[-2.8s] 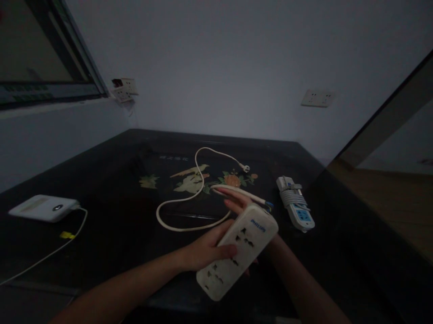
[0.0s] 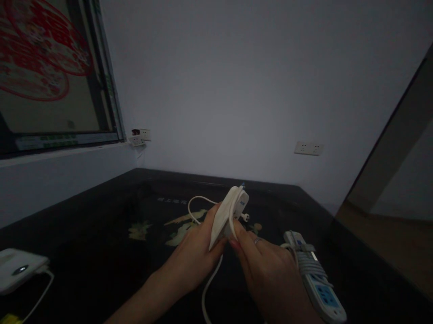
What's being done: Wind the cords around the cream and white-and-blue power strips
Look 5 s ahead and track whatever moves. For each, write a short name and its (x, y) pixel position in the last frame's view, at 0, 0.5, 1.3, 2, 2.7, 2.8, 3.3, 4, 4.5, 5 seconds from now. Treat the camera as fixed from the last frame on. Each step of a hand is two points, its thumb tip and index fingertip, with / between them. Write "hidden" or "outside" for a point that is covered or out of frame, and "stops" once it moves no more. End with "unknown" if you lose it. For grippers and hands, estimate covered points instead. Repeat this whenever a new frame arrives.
cream Philips power strip with cord: (227, 219) (230, 218) (229, 239) (228, 214) (228, 216) (229, 216) (229, 220) (227, 230) (220, 234) (223, 236)
left hand: (226, 238)/(226, 203) (226, 239)/(230, 200) (236, 241)/(234, 215) (226, 232)/(223, 201) (224, 235)/(222, 203) (224, 235)/(223, 202) (228, 237)/(227, 199) (232, 237)/(228, 199) (228, 230)/(215, 193) (229, 235)/(216, 193)
right hand: (236, 241)/(229, 221) (241, 241)/(232, 223) (241, 239)/(235, 236) (240, 235)/(232, 217) (240, 238)/(231, 220) (240, 237)/(231, 220) (239, 238)/(231, 224) (236, 242)/(229, 231) (250, 224)/(247, 233) (252, 225)/(252, 239)

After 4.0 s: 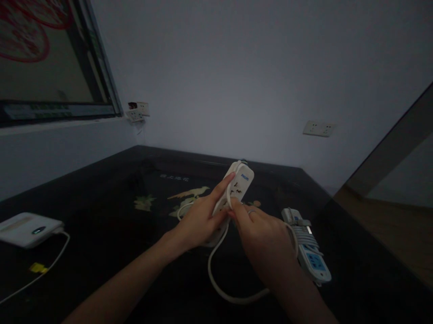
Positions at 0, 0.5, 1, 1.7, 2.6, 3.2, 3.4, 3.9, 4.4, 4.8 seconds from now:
cream Philips power strip with cord: (229, 202) (222, 206) (225, 208) (228, 204) (211, 188) (235, 195) (236, 197) (234, 201) (230, 194) (231, 197)
left hand: (233, 209)/(231, 174) (230, 202)/(217, 167) (231, 206)/(219, 168) (231, 211)/(231, 192) (213, 195)/(214, 178) (236, 216)/(236, 182) (235, 215)/(238, 184) (229, 218)/(234, 190) (231, 209)/(233, 181) (232, 211)/(234, 186)
right hand: (238, 214)/(231, 203) (253, 197)/(249, 206) (255, 198)/(254, 212) (256, 208)/(256, 222) (268, 200)/(261, 209) (269, 191)/(258, 183) (267, 193)/(259, 182) (255, 192)/(252, 191) (247, 199)/(242, 182) (245, 199)/(239, 184)

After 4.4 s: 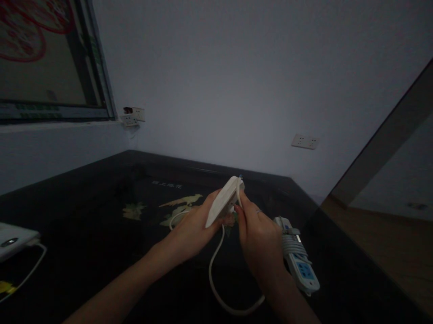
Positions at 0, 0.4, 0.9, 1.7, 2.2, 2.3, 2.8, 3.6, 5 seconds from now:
cream Philips power strip with cord: (225, 202) (225, 205) (210, 206) (217, 213) (215, 213) (216, 212) (217, 205) (211, 204) (214, 208)
left hand: (225, 218)/(227, 190) (226, 219)/(228, 195) (216, 203)/(219, 187) (212, 222)/(226, 210) (212, 219)/(225, 208) (214, 218)/(225, 208) (217, 200)/(217, 199) (204, 200)/(213, 203) (215, 205)/(214, 179)
right hand: (240, 207)/(236, 191) (239, 207)/(233, 193) (239, 206)/(237, 206) (253, 217)/(255, 233) (253, 216)/(259, 232) (253, 214)/(260, 230) (250, 207)/(257, 222) (256, 214)/(263, 227) (223, 222)/(221, 217)

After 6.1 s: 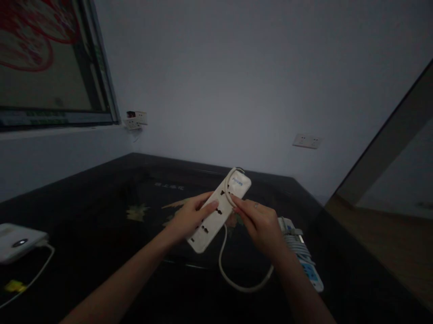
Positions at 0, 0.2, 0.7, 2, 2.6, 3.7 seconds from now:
cream Philips power strip with cord: (219, 210) (218, 209) (215, 204) (218, 257) (217, 217) (222, 211)
left hand: (220, 203)/(223, 196) (218, 200)/(223, 198) (215, 195)/(218, 192) (224, 262)/(231, 255) (218, 216)/(215, 212) (219, 203)/(225, 207)
right hand: (237, 209)/(228, 198) (239, 207)/(233, 198) (245, 206)/(237, 203) (241, 233)/(246, 234) (250, 204)/(241, 208) (258, 213)/(257, 234)

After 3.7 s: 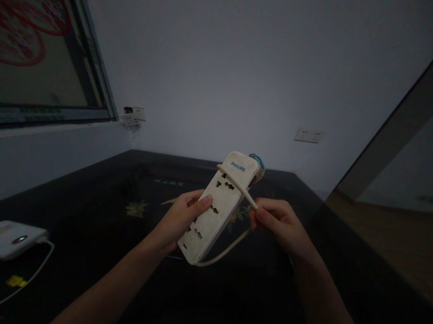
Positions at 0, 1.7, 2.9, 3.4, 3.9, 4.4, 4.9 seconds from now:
cream Philips power strip with cord: (218, 207) (227, 242) (198, 242) (206, 207) (204, 191) (204, 190) (162, 163)
left hand: (215, 199)/(222, 203) (216, 241)/(223, 242) (207, 247)/(204, 241) (204, 214)/(201, 202) (200, 203)/(199, 189) (192, 205)/(190, 183) (157, 182)/(160, 163)
right hand: (255, 209)/(254, 230) (256, 218)/(258, 226) (222, 222)/(225, 223) (231, 211)/(229, 220) (221, 227)/(219, 249) (203, 260)/(213, 281) (183, 181)/(186, 199)

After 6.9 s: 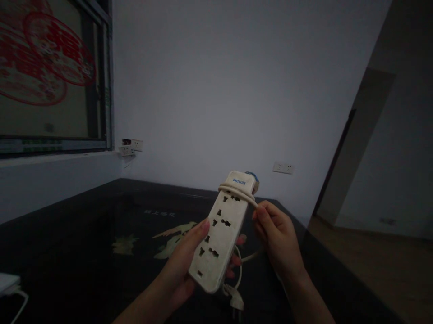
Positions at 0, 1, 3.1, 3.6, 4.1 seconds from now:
cream Philips power strip with cord: (223, 230) (203, 217) (210, 216) (213, 230) (212, 228)
left hand: (211, 220)/(229, 223) (184, 216)/(215, 231) (201, 224)/(216, 204) (203, 238)/(218, 209) (214, 227)/(217, 213)
right hand: (256, 206)/(255, 223) (247, 223)/(244, 231) unknown

